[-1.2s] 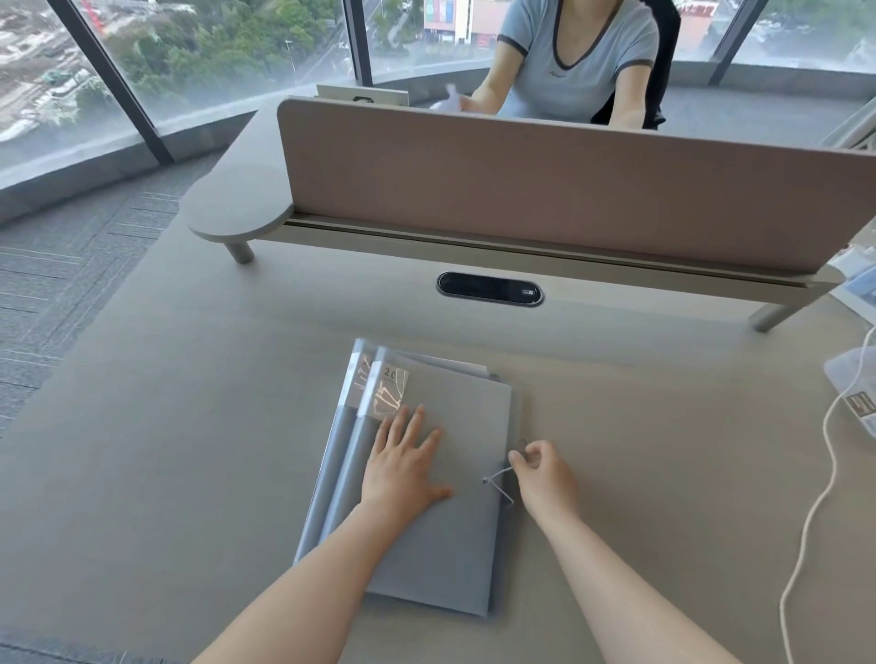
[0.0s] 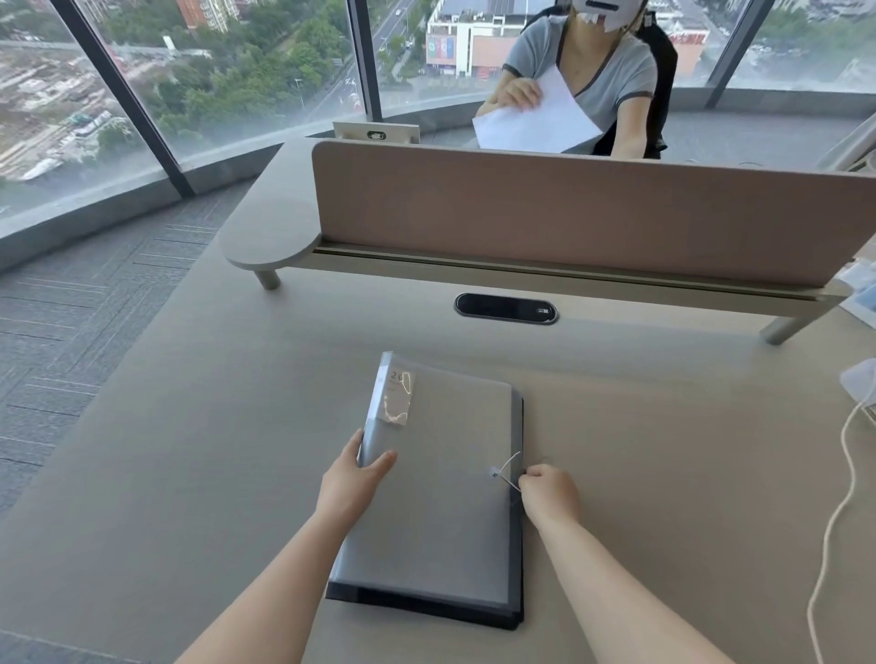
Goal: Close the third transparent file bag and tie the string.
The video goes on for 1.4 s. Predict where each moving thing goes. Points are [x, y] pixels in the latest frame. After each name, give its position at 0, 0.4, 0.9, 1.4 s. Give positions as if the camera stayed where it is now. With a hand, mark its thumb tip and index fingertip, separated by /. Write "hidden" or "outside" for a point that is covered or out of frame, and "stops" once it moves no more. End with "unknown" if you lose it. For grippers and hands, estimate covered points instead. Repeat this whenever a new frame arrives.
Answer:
translucent gray file bag with string closure: [435, 482] [444, 485] [520, 490] [525, 489]
left hand: [394, 454]/[369, 430] [402, 457]/[380, 431] [478, 465]/[448, 432] [483, 466]/[453, 434]
right hand: [526, 494]/[521, 498] [537, 499]/[536, 497] [614, 506]/[603, 506] [620, 512]/[598, 503]

